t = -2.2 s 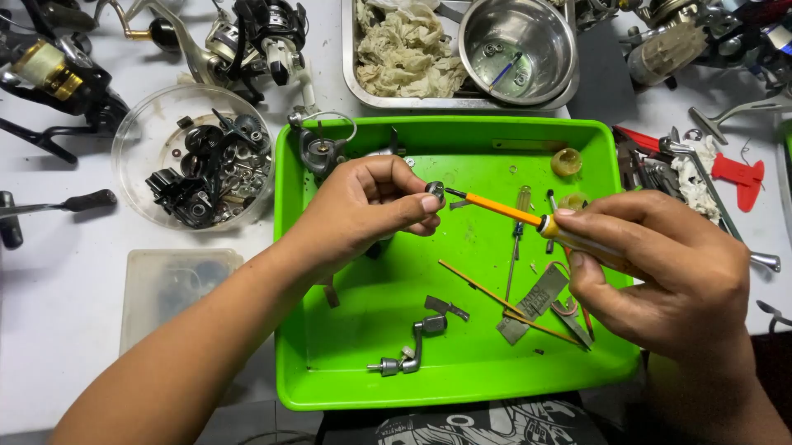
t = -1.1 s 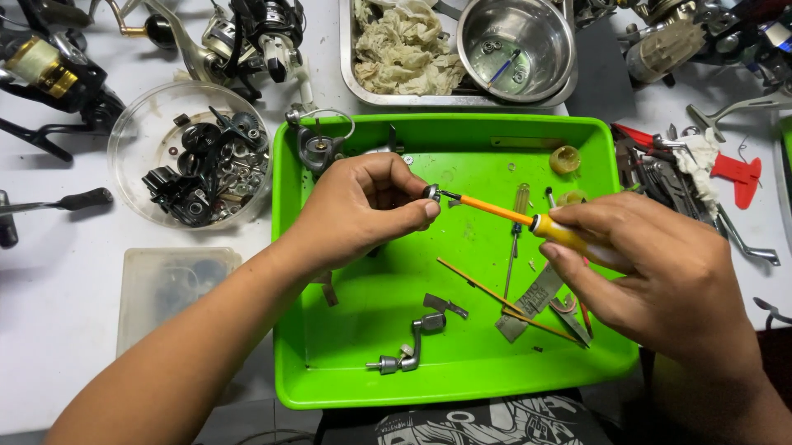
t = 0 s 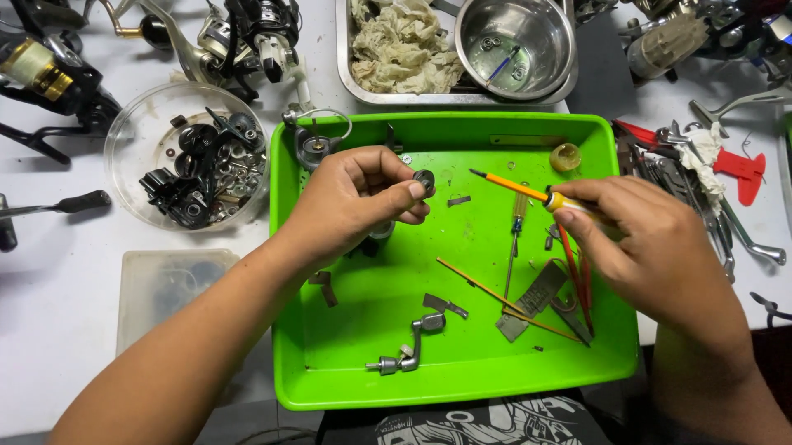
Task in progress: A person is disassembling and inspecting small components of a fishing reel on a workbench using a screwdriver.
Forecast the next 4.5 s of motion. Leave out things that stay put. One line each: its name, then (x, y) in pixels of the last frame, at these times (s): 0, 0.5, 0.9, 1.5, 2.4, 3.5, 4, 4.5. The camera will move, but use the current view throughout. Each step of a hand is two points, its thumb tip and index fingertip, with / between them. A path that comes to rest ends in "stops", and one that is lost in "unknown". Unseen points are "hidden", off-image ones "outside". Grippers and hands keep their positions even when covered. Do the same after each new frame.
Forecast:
orange and yellow screwdriver: (551, 200) (487, 169) (457, 179) (510, 181) (496, 212) (498, 221) (485, 217) (478, 218)
small round metal reel part: (423, 183) (412, 160) (397, 148) (427, 192) (439, 210) (435, 217) (434, 209) (432, 193)
left hand: (424, 188)/(413, 190) (406, 167)/(405, 165) (390, 154)/(392, 155) (421, 195)/(423, 203) (432, 204)/(438, 220) (433, 217)/(431, 225) (431, 213)/(431, 217) (429, 202)/(441, 186)
right hand: (562, 216)/(560, 195) (481, 178)/(478, 175) (463, 191)/(459, 188) (455, 174)/(468, 174) (454, 188)/(451, 192) (446, 219)/(448, 208) (447, 201)/(446, 199) (459, 179)/(455, 196)

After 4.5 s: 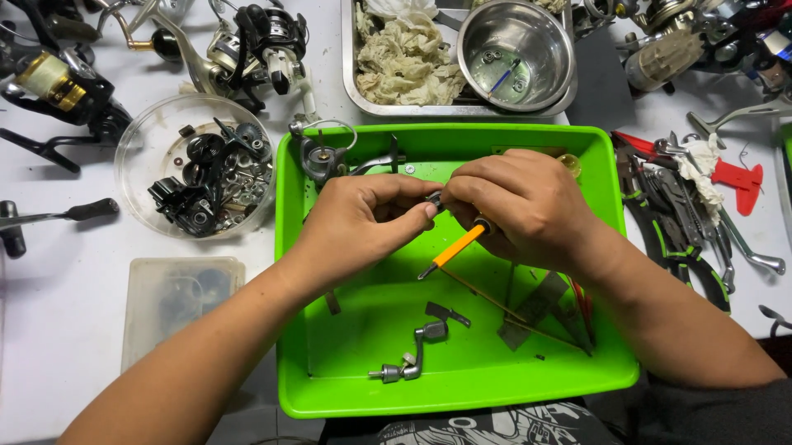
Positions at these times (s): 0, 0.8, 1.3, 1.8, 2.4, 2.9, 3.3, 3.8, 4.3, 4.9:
orange and yellow screwdriver: (481, 226) (487, 207) (495, 194) (496, 181) (487, 163) (454, 170) (450, 176) (447, 178) (448, 179) (455, 178)
small round metal reel part: (436, 201) (431, 196) (434, 197) (432, 198) (399, 162) (364, 126) (370, 129) (369, 125) stops
left hand: (432, 211)/(445, 195) (428, 206)/(433, 189) (427, 199)/(437, 188) (427, 199)/(437, 185) (388, 158)/(399, 143) (354, 126)/(358, 107) (356, 128)/(358, 110) (356, 131)/(358, 111) (360, 131)/(359, 108) (365, 135)/(358, 109)
right hand: (463, 189)/(458, 205) (444, 186)/(440, 190) (443, 188)/(440, 189) (437, 196)/(440, 189) (468, 187)/(473, 146) (456, 188)/(449, 163) (447, 189)/(439, 169) (443, 192)/(435, 171) (453, 191)/(439, 164) (449, 195)/(455, 150)

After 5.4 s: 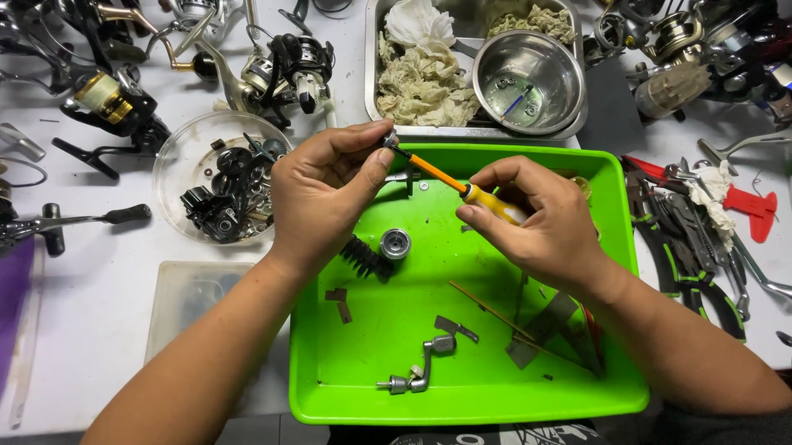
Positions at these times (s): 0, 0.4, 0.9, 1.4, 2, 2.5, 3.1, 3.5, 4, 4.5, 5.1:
orange and yellow screwdriver: (468, 192) (468, 190) (467, 191) (468, 193) (469, 194) (472, 196) (473, 193) (473, 192) (474, 198) (478, 206) (479, 209)
small round metal reel part: (389, 140) (390, 141) (390, 141) (392, 142) (394, 145) (396, 147) (395, 147) (397, 148) (399, 150) (407, 156) (408, 155)
left hand: (387, 154)/(382, 129) (388, 155)/(382, 130) (388, 156)/(383, 131) (389, 158)/(384, 132) (391, 161)/(384, 135) (394, 163)/(387, 139) (394, 163)/(386, 137) (396, 162)/(389, 138) (398, 168)/(390, 140) (403, 172)/(398, 145) (405, 173)/(398, 148)
right hand: (466, 209)/(475, 182) (461, 206)/(471, 180) (475, 192)/(464, 192) (458, 217)/(472, 179) (472, 196)/(464, 193) (464, 212)/(460, 187) (473, 200)/(471, 191) (468, 205)/(471, 188) (470, 207)/(464, 199) (467, 210)/(462, 195) (476, 214)/(468, 201)

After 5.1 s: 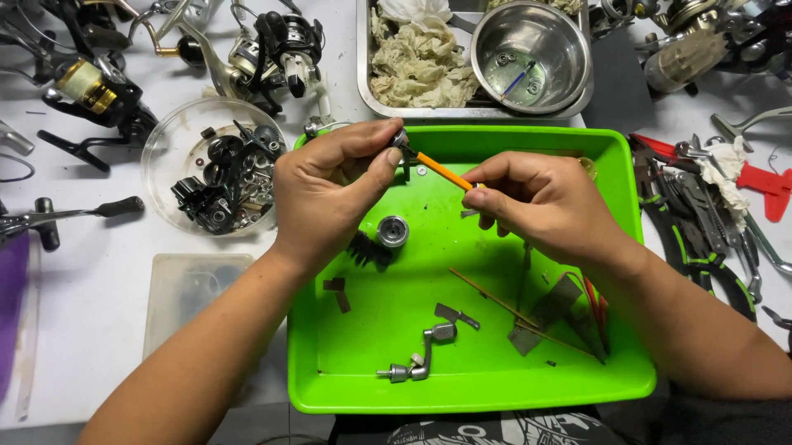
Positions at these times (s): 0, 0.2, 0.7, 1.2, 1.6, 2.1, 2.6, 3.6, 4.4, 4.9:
orange and yellow screwdriver: (476, 193) (475, 195) (477, 199) (491, 168) (477, 188) (446, 205) (485, 172) (490, 179) stops
small round metal reel part: (400, 138) (400, 140) (404, 143) (388, 124) (360, 113) (350, 110) (365, 118) (434, 183) (431, 185) (432, 191)
left hand: (398, 157)/(389, 130) (399, 157)/(390, 128) (401, 161)/(395, 132) (387, 137)/(382, 109) (347, 118)/(359, 93) (350, 116)/(344, 94) (365, 130)/(360, 91) (428, 179)/(435, 164) (425, 188)/(437, 173) (427, 200)/(430, 183)
right hand: (474, 198)/(466, 185) (478, 186)/(456, 185) (475, 205)/(464, 191) (484, 172)/(475, 161) (450, 197)/(448, 193) (433, 212)/(438, 211) (451, 173)/(454, 175) (450, 169)/(446, 169) (445, 172)/(441, 175) (441, 184)/(441, 185)

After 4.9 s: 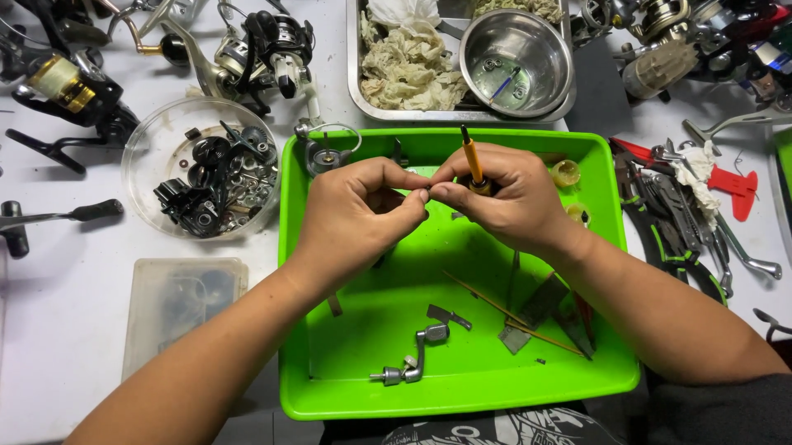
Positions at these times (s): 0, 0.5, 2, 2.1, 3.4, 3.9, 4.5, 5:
orange and yellow screwdriver: (479, 183) (480, 186) (443, 179) (443, 179) (450, 180) (458, 166) (458, 162) (469, 157)
small round metal reel part: (424, 192) (424, 195) (364, 136) (364, 136) (366, 129) (367, 116) (366, 117) (374, 121)
left hand: (420, 201)/(422, 184) (422, 199)/(424, 185) (364, 138)/(362, 140) (363, 138)/(362, 141) (367, 135)/(363, 140) (373, 132)/(366, 103) (373, 130)/(368, 99) (378, 143)/(375, 112)
right hand: (433, 184)/(434, 186) (433, 189)/(435, 186) (440, 201)/(432, 165) (441, 203)/(433, 167) (441, 211)/(461, 178) (460, 173)/(455, 172) (451, 185)/(467, 161) (458, 174)/(477, 151)

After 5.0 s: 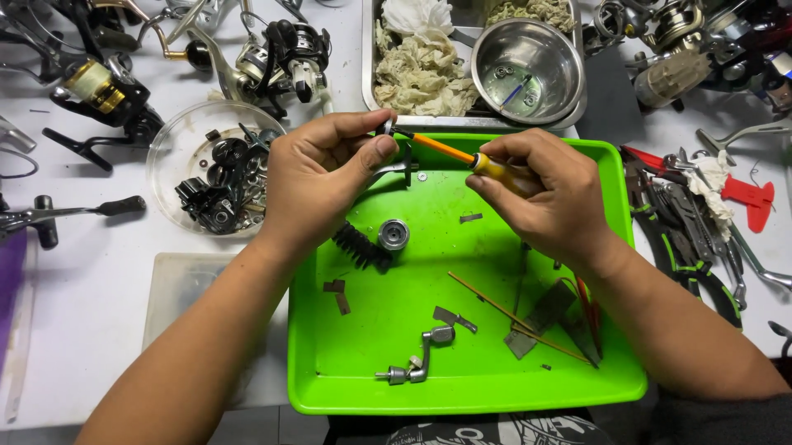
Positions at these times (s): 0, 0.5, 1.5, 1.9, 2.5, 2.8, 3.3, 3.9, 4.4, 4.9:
small round metal reel part: (387, 126) (386, 132) (392, 140) (395, 143) (392, 142) (391, 144) (394, 141) (394, 140) (400, 146) (398, 149)
left hand: (391, 147)/(389, 118) (392, 150)/(390, 123) (394, 148)/(392, 122) (393, 150)/(390, 124) (394, 153)/(389, 128) (394, 153)/(389, 128) (395, 154)/(389, 126) (394, 151)/(389, 123) (401, 163)/(396, 133) (401, 167)/(396, 135)
right hand: (468, 179)/(487, 157) (474, 180)/(490, 161) (476, 173)/(490, 157) (470, 181)/(478, 148) (484, 176)/(493, 163) (483, 176)/(492, 164) (480, 169)/(483, 158) (485, 169)/(492, 157) (487, 170)/(480, 166) (482, 181)/(481, 153)

